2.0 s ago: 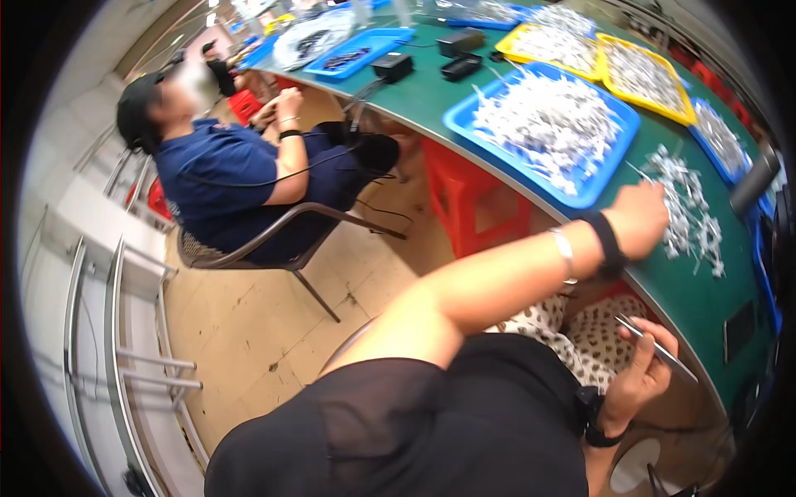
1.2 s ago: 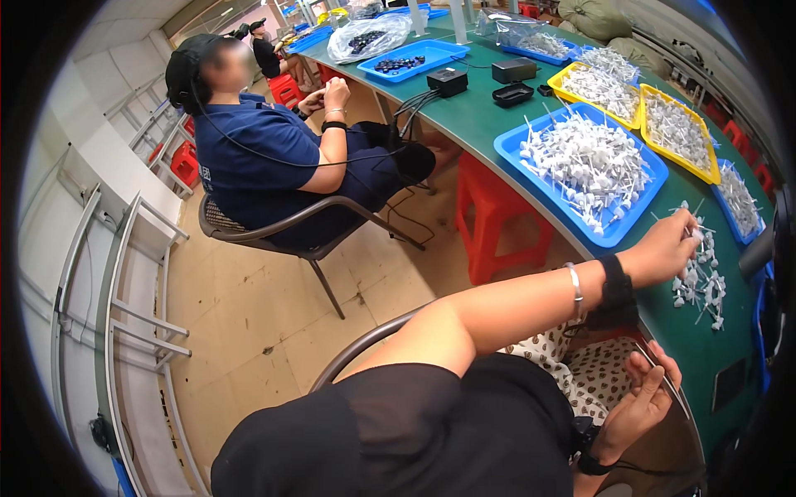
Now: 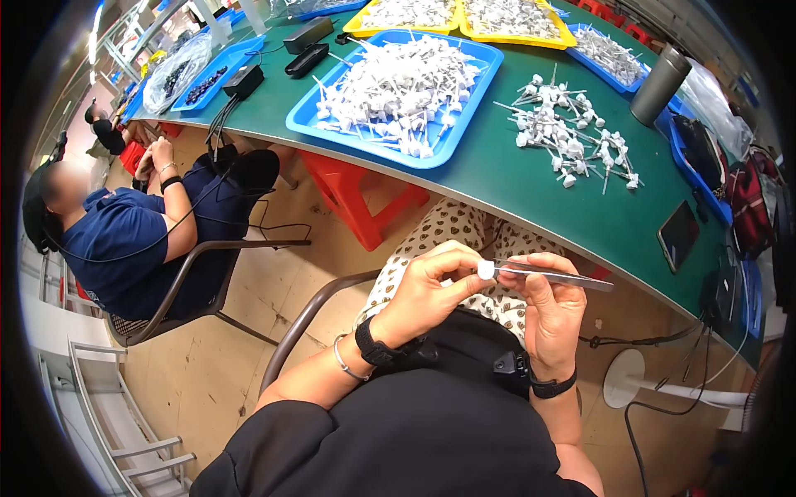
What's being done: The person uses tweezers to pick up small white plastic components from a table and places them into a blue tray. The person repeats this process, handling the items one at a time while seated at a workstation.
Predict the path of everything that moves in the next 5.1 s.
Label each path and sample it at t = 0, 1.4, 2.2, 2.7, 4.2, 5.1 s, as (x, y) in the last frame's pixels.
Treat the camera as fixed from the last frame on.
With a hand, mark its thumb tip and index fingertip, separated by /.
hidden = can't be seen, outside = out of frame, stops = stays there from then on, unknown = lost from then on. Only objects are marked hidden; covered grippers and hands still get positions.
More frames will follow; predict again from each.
metal tweezers: (555, 276) (545, 296) (504, 283) (492, 283) (541, 283) (537, 274)
small white plastic component: (486, 270) (482, 278) (471, 266) (471, 282) (474, 272) (478, 279)
left hand: (486, 282)/(488, 272) (478, 282)/(482, 272) (462, 261)/(482, 264) (466, 274)/(473, 285) (476, 278)/(477, 267) (478, 286)/(479, 279)
right hand: (532, 277)/(530, 256) (502, 283)/(509, 275) (484, 278)/(485, 275) (473, 289)/(473, 289) (510, 284)/(512, 263) (522, 271)/(513, 266)

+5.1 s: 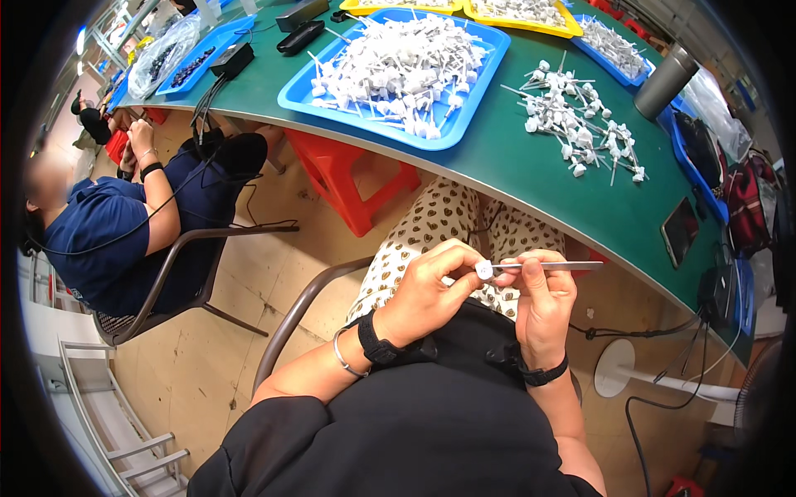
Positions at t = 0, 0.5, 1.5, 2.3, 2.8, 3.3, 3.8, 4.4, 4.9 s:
metal tweezers: (547, 266) (548, 273) (548, 270) (550, 275) (549, 274) (548, 274) (548, 278) stops
right hand: (532, 262)/(522, 256) (523, 267)/(518, 257) (522, 261)/(519, 257) (521, 265)/(517, 260) (522, 264)/(519, 260) (521, 263)/(517, 260) (519, 267)/(517, 263) (519, 266)/(515, 264) (509, 269)/(509, 269)

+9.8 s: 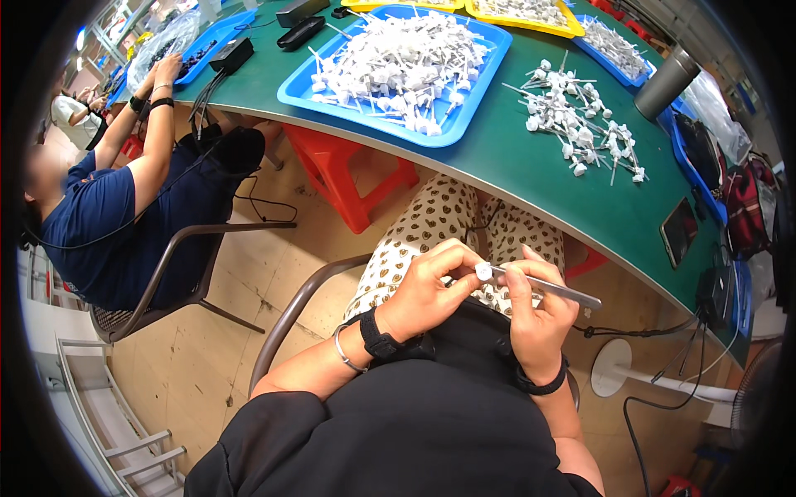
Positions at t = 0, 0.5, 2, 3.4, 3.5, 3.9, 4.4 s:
metal tweezers: (546, 287) (543, 288) (547, 286) (548, 279) (547, 278) (549, 270) (547, 283)

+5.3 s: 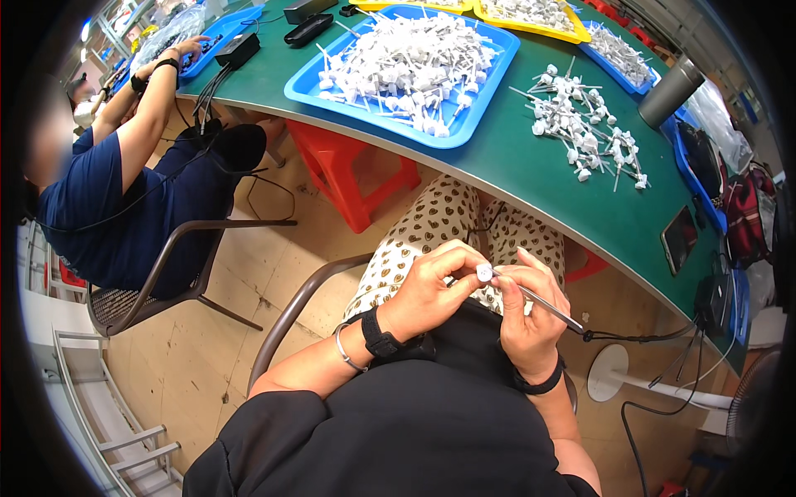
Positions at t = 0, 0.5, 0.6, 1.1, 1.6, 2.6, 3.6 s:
metal tweezers: (539, 301) (553, 285) (552, 282) (577, 280) (603, 280) (603, 262) (560, 282)
small white plastic component: (484, 272) (481, 264) (483, 265) (481, 191) hidden hidden hidden
left hand: (485, 277)/(486, 271) (484, 270)/(489, 266) (484, 271)/(490, 266) (479, 195)/(483, 185) (532, 98)/(552, 87) (551, 84)/(549, 83) (491, 269)/(492, 262)
right hand: (504, 276)/(507, 273) (523, 275)/(526, 261) (518, 273)/(521, 260) (553, 269)/(554, 255) (582, 268)/(582, 251) (605, 258)/(597, 239) (523, 273)/(527, 259)

